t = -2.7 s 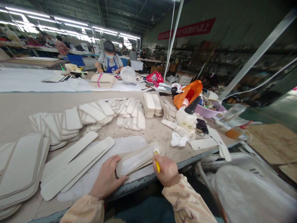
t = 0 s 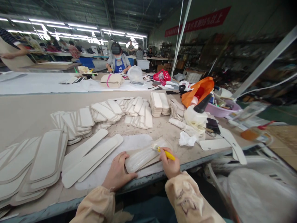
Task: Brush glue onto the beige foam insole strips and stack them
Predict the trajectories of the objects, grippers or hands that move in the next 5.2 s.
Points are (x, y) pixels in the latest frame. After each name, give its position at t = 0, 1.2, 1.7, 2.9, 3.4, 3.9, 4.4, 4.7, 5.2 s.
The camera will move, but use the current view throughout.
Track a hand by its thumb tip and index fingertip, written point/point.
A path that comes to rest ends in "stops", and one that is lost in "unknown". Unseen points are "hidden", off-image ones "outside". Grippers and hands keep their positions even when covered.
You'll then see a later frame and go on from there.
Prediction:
yellow-handled glue brush: (165, 153) (159, 160) (168, 158) (174, 152) (179, 150) (177, 142) (172, 140) (170, 141) (167, 140)
white foam strip: (93, 160) (93, 160) (93, 160) (94, 159) (154, 171) (150, 156) (149, 154) (148, 154) (146, 155)
left hand: (134, 174)/(129, 157) (134, 172)/(129, 156) (137, 182)/(130, 156) (69, 164)/(72, 160) (145, 174)/(145, 181) (133, 164)/(129, 163) (132, 160)/(128, 155) stops
right hand: (163, 150)/(161, 150) (157, 158)/(154, 155) (164, 159)/(163, 154) (171, 154)/(169, 149) (170, 155)/(177, 151) (171, 143)/(174, 142) (166, 141)/(168, 139) (165, 142)/(166, 140) (164, 144)/(165, 141)

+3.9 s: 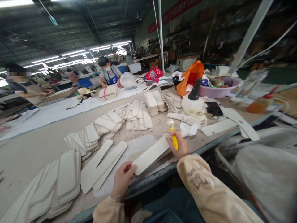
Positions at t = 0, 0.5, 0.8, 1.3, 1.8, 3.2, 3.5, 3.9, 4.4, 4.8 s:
yellow-handled glue brush: (174, 136) (170, 134) (169, 135) (167, 136) (168, 135) (173, 138) (172, 140) (172, 141) (170, 141) (167, 142)
left hand: (137, 165)/(134, 165) (137, 162)/(133, 158) (136, 163)/(133, 159) (136, 163)/(134, 160) (137, 163)/(134, 160) (135, 163)/(132, 159) (134, 165)/(132, 160) (134, 164)/(131, 157) (131, 162)/(129, 159) (132, 158)/(130, 156)
right hand: (167, 137)/(170, 136) (165, 137)/(166, 134) (164, 138)/(165, 135) (165, 140)/(165, 136) (165, 140)/(164, 136) (168, 142)/(169, 139) (168, 144)/(169, 141) (168, 146)/(168, 142) (167, 147)/(167, 142) (163, 149)/(163, 145)

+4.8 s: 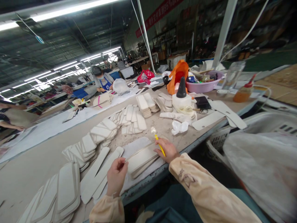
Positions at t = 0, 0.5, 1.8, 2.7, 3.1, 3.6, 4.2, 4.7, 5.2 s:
yellow-handled glue brush: (159, 142) (157, 144) (153, 149) (152, 150) (154, 151) (161, 144) (162, 144) (161, 144) (147, 172)
beige foam insole strip: (143, 158) (139, 153) (139, 157) (135, 156) (137, 163) (153, 175) (156, 177) (156, 182) (119, 172)
white foam strip: (142, 157) (139, 153) (139, 156) (135, 155) (137, 163) (153, 174) (156, 176) (156, 181) (119, 172)
left hand: (127, 162)/(125, 161) (123, 151)/(122, 148) (123, 163)/(122, 160) (136, 154)/(133, 150) (135, 157)/(136, 151) (149, 163)/(151, 164) (151, 163)/(153, 167) (150, 164)/(152, 162) (113, 162)/(116, 161)
right hand: (156, 149)/(155, 145) (153, 151)/(153, 146) (149, 157)/(150, 153) (148, 158)/(149, 155) (146, 160)/(151, 155) (152, 149)/(160, 147) (153, 148)/(160, 147) (154, 148)/(159, 146) (140, 177)/(146, 175)

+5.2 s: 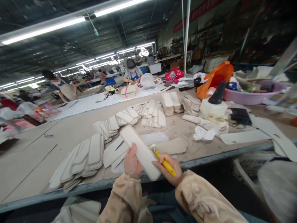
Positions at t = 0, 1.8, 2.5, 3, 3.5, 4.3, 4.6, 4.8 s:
yellow-handled glue brush: (163, 161) hidden (200, 153) (210, 171) (182, 155) (163, 148) (176, 145) (172, 147)
beige foam insole strip: (140, 152) hidden (107, 139) (114, 128) stops
white foam strip: (140, 152) hidden (107, 138) (114, 128) stops
beige foam insole strip: (167, 147) (167, 147) (167, 147) (167, 147) (167, 147) (167, 147) (154, 143) (151, 144)

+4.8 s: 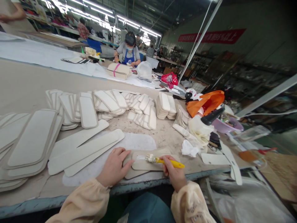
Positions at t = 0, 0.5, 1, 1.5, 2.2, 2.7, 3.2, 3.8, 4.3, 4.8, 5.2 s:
yellow-handled glue brush: (165, 162) (165, 165) (176, 169) (150, 171) (184, 167) (174, 164) (175, 170) (158, 171) (159, 166) (177, 166) (172, 179)
left hand: (132, 161)/(131, 153) (129, 156)/(128, 158) (129, 156)/(127, 160) (129, 155)/(126, 161) (129, 157)/(126, 161) stops
right hand: (165, 157)/(161, 160) (164, 159)/(160, 162) (172, 166)/(171, 167) (146, 167)/(142, 172) (179, 164)/(176, 162) (171, 163)/(168, 161) (169, 168)/(166, 163) (155, 167)/(152, 170) (154, 162)/(151, 165) (174, 160)/(171, 163) (169, 176)/(165, 172)

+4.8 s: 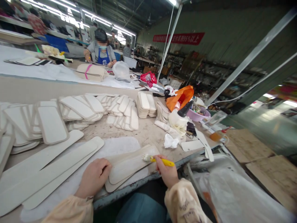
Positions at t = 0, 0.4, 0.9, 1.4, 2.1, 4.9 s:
yellow-handled glue brush: (159, 160) (155, 174) (144, 173) (166, 162) (179, 165) (176, 171)
left hand: (111, 164)/(109, 170) (112, 165)/(109, 171) (112, 165)/(108, 171) (111, 164)/(109, 170) (116, 176)/(109, 158) unknown
right hand: (155, 156)/(154, 159) (152, 172)/(148, 169) (142, 172)/(138, 168) (163, 160)/(160, 159) (178, 161)/(173, 159) (173, 170)/(169, 164)

